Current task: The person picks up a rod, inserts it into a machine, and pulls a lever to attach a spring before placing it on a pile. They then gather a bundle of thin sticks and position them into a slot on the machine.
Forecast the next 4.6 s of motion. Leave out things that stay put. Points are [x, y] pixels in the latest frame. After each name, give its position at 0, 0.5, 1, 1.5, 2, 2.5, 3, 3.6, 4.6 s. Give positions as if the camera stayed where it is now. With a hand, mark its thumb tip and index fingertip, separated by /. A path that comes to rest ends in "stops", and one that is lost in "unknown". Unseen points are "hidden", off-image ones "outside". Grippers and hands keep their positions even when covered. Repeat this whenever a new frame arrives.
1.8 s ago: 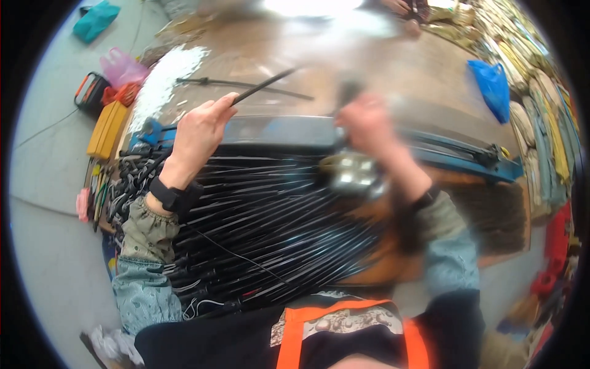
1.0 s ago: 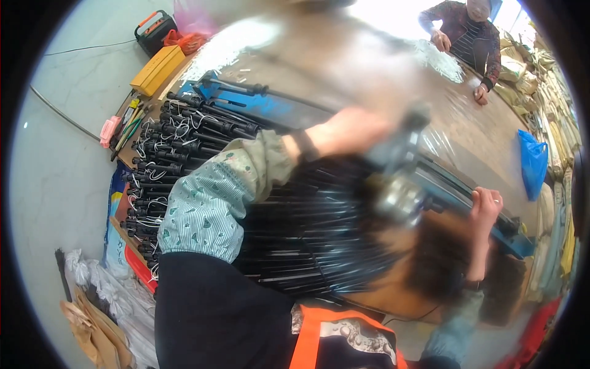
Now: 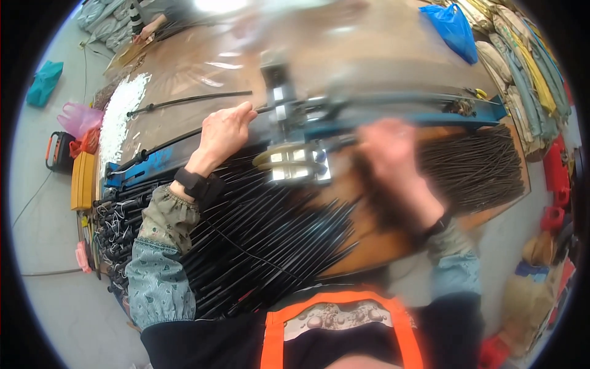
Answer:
black umbrella shaft: [189, 135] [200, 127] [191, 130] hidden hidden hidden hidden hidden hidden
black umbrella shaft: hidden hidden hidden hidden hidden [209, 272] [203, 255] [264, 233] [302, 207]
left hand: [253, 113]/[244, 116] [238, 107]/[235, 105] [306, 262]/[302, 238] [299, 250]/[294, 237] [273, 234]/[272, 232] [273, 229]/[270, 224] [290, 229]/[295, 213] [358, 217]/[358, 204] [361, 200]/[357, 195]
right hand: [363, 146]/[361, 128] [358, 163]/[361, 153] [376, 192]/[377, 186] [373, 177]/[370, 171] [379, 187]/[375, 183] [382, 184]/[379, 183] [375, 191]/[372, 187] [400, 191]/[395, 184] [403, 200]/[412, 179]

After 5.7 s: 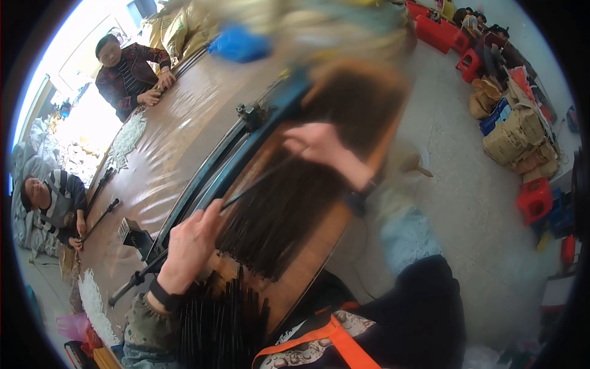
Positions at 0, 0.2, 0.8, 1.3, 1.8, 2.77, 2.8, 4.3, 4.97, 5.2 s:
black umbrella shaft: [171, 251] [174, 258] [170, 267] [136, 275] [161, 315] [113, 303] [113, 305] [148, 280] [146, 290] [147, 290]
long thin coil spring: [286, 163] [293, 163] [272, 169] [227, 188] [213, 246] [105, 215] [102, 215] hidden hidden hidden
left hand: [214, 225]/[213, 212] [213, 225]/[211, 213] [209, 233]/[208, 218] [167, 250]/[170, 229] [175, 292]/[180, 276] [102, 315]/[95, 309] [103, 318]/[96, 311] [148, 266]/[146, 272] stops
right hand: [286, 146]/[284, 137] [293, 138]/[291, 131] [280, 134]/[277, 134] [238, 190]/[235, 180] [215, 237]/[207, 233] [152, 245]/[149, 241] [149, 248]/[146, 245] [197, 181]/[201, 178] [203, 233]/[193, 227] [201, 244]/[195, 237]

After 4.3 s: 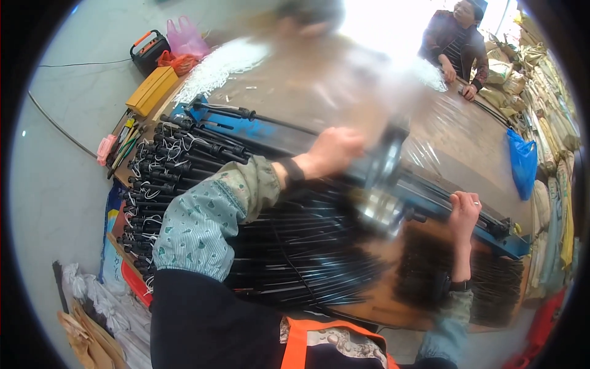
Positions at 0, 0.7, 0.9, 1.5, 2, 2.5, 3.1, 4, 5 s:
black umbrella shaft: [300, 129] [287, 128] [288, 130] [308, 103] [308, 103] [308, 103] [308, 103] hidden hidden
black umbrella shaft: hidden hidden hidden hidden [251, 172] [278, 197] [287, 220] [405, 187] [387, 177]
long thin coil spring: hidden hidden hidden hidden hidden [441, 258] [436, 274] [475, 254] [457, 228]
left hand: [364, 153]/[354, 150] [355, 148]/[348, 147] [354, 150]/[347, 148] [308, 163]/[310, 162] [308, 194]/[320, 189] [302, 212]/[324, 212] [357, 255]/[375, 246] [427, 213]/[442, 214] [410, 196]/[422, 192]
right hand: [454, 195]/[456, 198] [422, 219]/[428, 209] [410, 219]/[415, 210] [406, 235]/[415, 234] [401, 238]/[406, 234] [398, 244]/[398, 238] [408, 269]/[411, 255] [472, 242]/[486, 232] [456, 223]/[465, 212]

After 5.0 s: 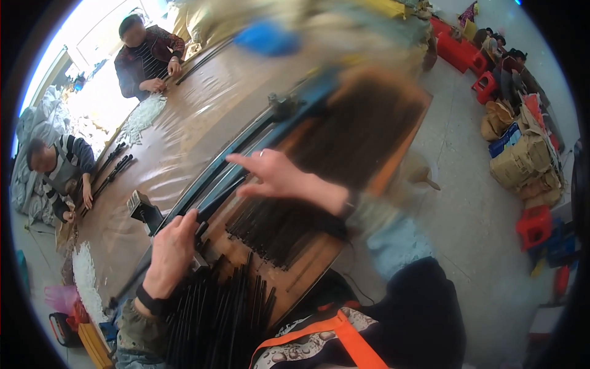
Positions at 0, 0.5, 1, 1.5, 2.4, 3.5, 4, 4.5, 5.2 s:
black umbrella shaft: [161, 251] [142, 272] [149, 286] [109, 284] [136, 266] [139, 270] [120, 261] [125, 251] [125, 251]
long thin coil spring: [258, 171] [230, 196] [211, 216] [112, 191] hidden hidden hidden hidden hidden
black machine lever handle: [201, 232] [201, 232] [201, 232] [201, 232] [201, 232] [196, 232] [210, 223] [204, 227] [204, 227]
left hand: [189, 229]/[191, 215] [165, 257]/[167, 244] [158, 269]/[157, 263] [103, 286]/[99, 280] [154, 243]/[152, 247] [155, 240]/[154, 244] [140, 243]/[138, 242] [170, 299]/[166, 300] [206, 290]/[199, 291]
right hand: [252, 171]/[246, 156] [229, 204]/[226, 197] [207, 221]/[197, 213] [152, 223]/[151, 219] [225, 159]/[225, 157] [223, 219]/[214, 211] [244, 223]/[241, 214] [241, 220]/[245, 214] [246, 242]/[244, 234]

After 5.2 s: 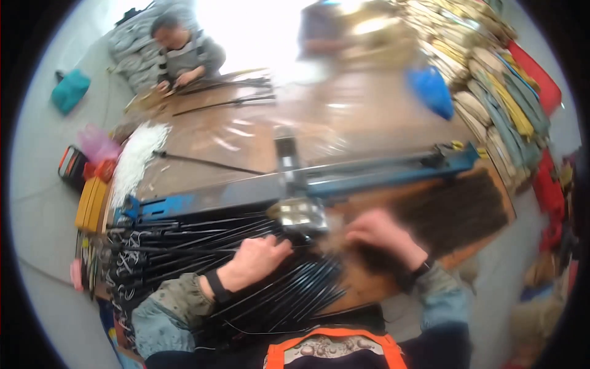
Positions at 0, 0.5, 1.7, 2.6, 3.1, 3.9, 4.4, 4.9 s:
black umbrella shaft: [212, 252] [259, 252] [319, 187] [294, 203] [325, 206] [302, 224] [302, 218] [228, 220]
long thin coil spring: [392, 226] [411, 238] [421, 190] [439, 197] [429, 181] [430, 201] [420, 204] [387, 208]
left hand: [286, 253]/[279, 249] [350, 253]/[341, 249] [362, 191]/[379, 181] [339, 201]/[369, 185] [339, 199]/[371, 185] [324, 216]/[353, 197] [322, 215]/[350, 197] [281, 219]/[307, 202]
right hand: [349, 238]/[349, 231] [371, 250]/[371, 240] [421, 184]/[426, 175] [481, 233]/[479, 226] [481, 229]/[481, 221] [481, 224]/[483, 218] [435, 210]/[427, 205] [377, 219]/[378, 210]

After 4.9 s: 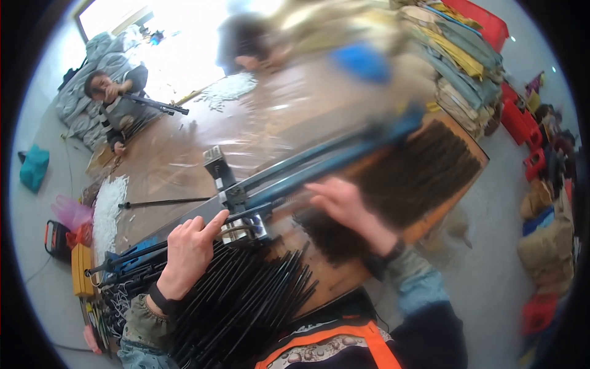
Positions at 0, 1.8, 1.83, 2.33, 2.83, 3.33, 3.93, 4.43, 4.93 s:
black umbrella shaft: [175, 242] [140, 244] [140, 242] [169, 220] [165, 227] [178, 218] [171, 211] [145, 189] [145, 189]
long thin coil spring: [309, 192] [182, 169] [183, 170] hidden hidden hidden hidden hidden hidden
black machine lever handle: [274, 205] [274, 205] [274, 205] [274, 205] [274, 205] [282, 197] [292, 197] [304, 190] [304, 190]
left hand: [216, 230]/[231, 209] [144, 241]/[139, 228] [145, 240]/[140, 228] [209, 204]/[210, 200] [217, 198]/[213, 202] [219, 196]/[215, 199] [211, 194]/[209, 195] [208, 253]/[206, 253] [213, 256]/[213, 249]
right hand: [303, 205]/[301, 196] [215, 192]/[215, 189] [216, 193]/[216, 191] [311, 150]/[311, 148] [314, 150]/[316, 147] [307, 193]/[299, 182] [307, 214]/[308, 205] [307, 207]/[313, 201] [316, 198]/[323, 202]

